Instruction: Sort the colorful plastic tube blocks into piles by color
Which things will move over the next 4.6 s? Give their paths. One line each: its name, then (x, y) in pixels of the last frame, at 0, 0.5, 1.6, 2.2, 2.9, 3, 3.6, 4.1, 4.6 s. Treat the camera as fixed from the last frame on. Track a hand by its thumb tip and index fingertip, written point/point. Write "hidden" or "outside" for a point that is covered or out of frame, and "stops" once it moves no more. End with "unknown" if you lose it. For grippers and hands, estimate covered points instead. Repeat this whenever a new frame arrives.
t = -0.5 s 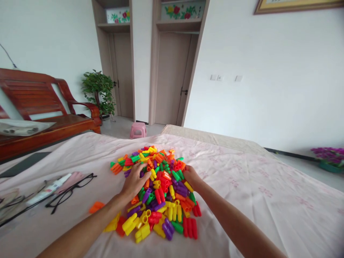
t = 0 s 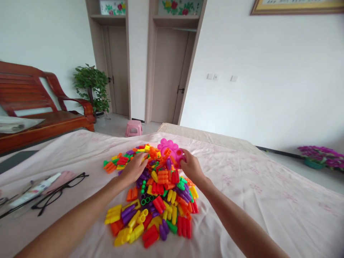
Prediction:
pink flower-shaped plastic plate: (170, 150) (194, 174) (192, 151) (186, 153) (191, 184) (188, 182) (177, 151) (192, 164) (196, 162)
pile of colorful tube blocks: (153, 190) (154, 191) (158, 188) (159, 188) (154, 184) (154, 182) (152, 179) (150, 177) (149, 175)
left hand: (148, 159)/(150, 155) (118, 233)/(122, 197) (121, 161)/(120, 157) (141, 183)/(145, 166) (183, 223)/(191, 207) (185, 216)/(189, 201) (156, 162)/(158, 153) outside/(208, 249) (169, 173)/(170, 173)
right hand: (184, 162)/(178, 152) (205, 185)/(200, 175) (200, 157)/(199, 151) (198, 161)/(194, 153) (199, 199)/(194, 190) (197, 199)/(192, 190) (191, 162)/(187, 153) (204, 173)/(200, 165) (208, 172)/(206, 165)

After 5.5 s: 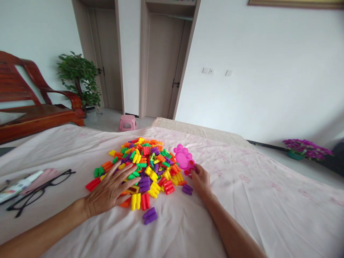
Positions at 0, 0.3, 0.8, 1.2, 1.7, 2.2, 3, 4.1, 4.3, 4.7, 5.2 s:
pink flower-shaped plastic plate: (183, 159) (185, 159) (186, 158) (190, 156) (174, 162) (115, 152) (82, 171) (91, 165) stops
orange tube block: hidden hidden hidden hidden hidden hidden hidden hidden (171, 169) (186, 160) (220, 172)
left hand: (129, 191)/(140, 180) (144, 182)/(156, 172) (188, 193)/(189, 188) (181, 172)/(184, 166) (170, 158)/(169, 157) (113, 143)/(110, 140) (113, 146)/(111, 140) (141, 155)/(143, 152) stops
right hand: (191, 169)/(189, 167) (192, 170)/(190, 168) (193, 170)/(191, 166) (196, 167)/(194, 164) (181, 173)/(180, 173) (187, 169)/(186, 168) (185, 171)/(183, 170) (173, 170)/(171, 159) (170, 171)/(167, 166) (188, 164)/(185, 160) (226, 172)/(220, 166)

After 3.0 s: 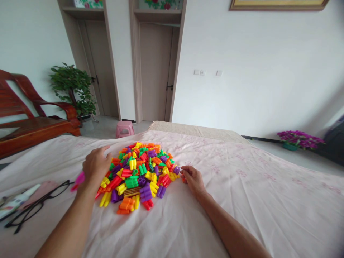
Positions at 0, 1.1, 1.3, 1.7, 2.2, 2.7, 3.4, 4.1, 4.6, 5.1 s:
pink flower-shaped plastic plate: (80, 181) (89, 174) stops
orange tube block: hidden hidden (167, 170) (181, 160) (217, 169) (218, 168) (222, 168) stops
left hand: (110, 153)/(108, 147) (139, 160)/(140, 156) stops
right hand: (183, 171)/(180, 170) (171, 171)/(168, 160) (168, 172)/(165, 168) (185, 164)/(182, 160) (223, 169)/(217, 163) (216, 168)/(212, 165) (181, 167)/(176, 165) (171, 174)/(166, 170) (172, 169)/(166, 165) (162, 169)/(158, 166)

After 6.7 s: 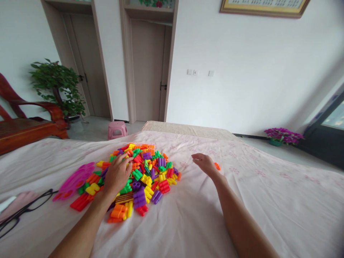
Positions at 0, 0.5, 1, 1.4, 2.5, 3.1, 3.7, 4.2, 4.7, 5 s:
purple tube block: (176, 171) (177, 169) (199, 153) (231, 159) hidden (248, 174) stops
yellow tube block: hidden hidden (175, 176) (175, 176) (175, 176) (171, 174) (178, 173) (195, 164) (211, 171) (213, 174)
right hand: (198, 160)/(195, 157) (178, 172)/(173, 169) (201, 156)/(199, 151) (230, 160)/(230, 157) (235, 168)/(232, 163) (173, 180)/(168, 172) (182, 177)/(177, 168) (198, 165)/(194, 161) (210, 174)/(209, 170) (213, 178)/(209, 175)

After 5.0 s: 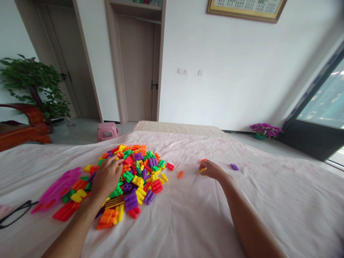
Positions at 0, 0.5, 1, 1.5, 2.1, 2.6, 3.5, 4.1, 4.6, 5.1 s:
red tube block: (170, 166) (170, 166) (170, 166) (170, 166) (169, 174) (178, 167) (206, 171) (224, 174) (223, 168) (218, 166)
right hand: (204, 173)/(200, 171) (202, 168)/(200, 165) (181, 172)/(178, 167) (174, 181)/(168, 172) (169, 177)/(166, 175) (180, 170)/(175, 163) unknown

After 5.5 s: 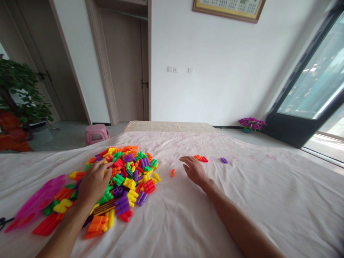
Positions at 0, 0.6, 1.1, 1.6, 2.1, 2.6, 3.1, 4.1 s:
red tube block: (204, 159) (205, 160) (219, 167) (221, 168) stops
small single orange tube: (173, 173) (173, 173) (173, 173) (173, 173) (172, 174) (204, 156) (202, 159) (201, 159)
right hand: (187, 165)/(181, 159) (207, 163)/(205, 160) (222, 169)/(222, 167) (212, 162)/(207, 159) (175, 175)/(171, 176) (205, 158)/(203, 155) (207, 164)/(203, 156) (206, 164)/(201, 157)

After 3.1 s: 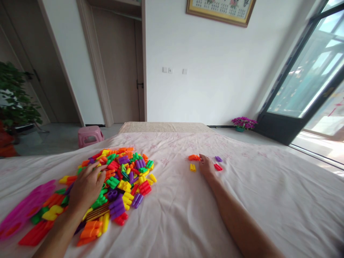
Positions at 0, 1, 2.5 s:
right hand: (202, 163)/(198, 155) (201, 163)/(196, 156) (181, 172)/(175, 173)

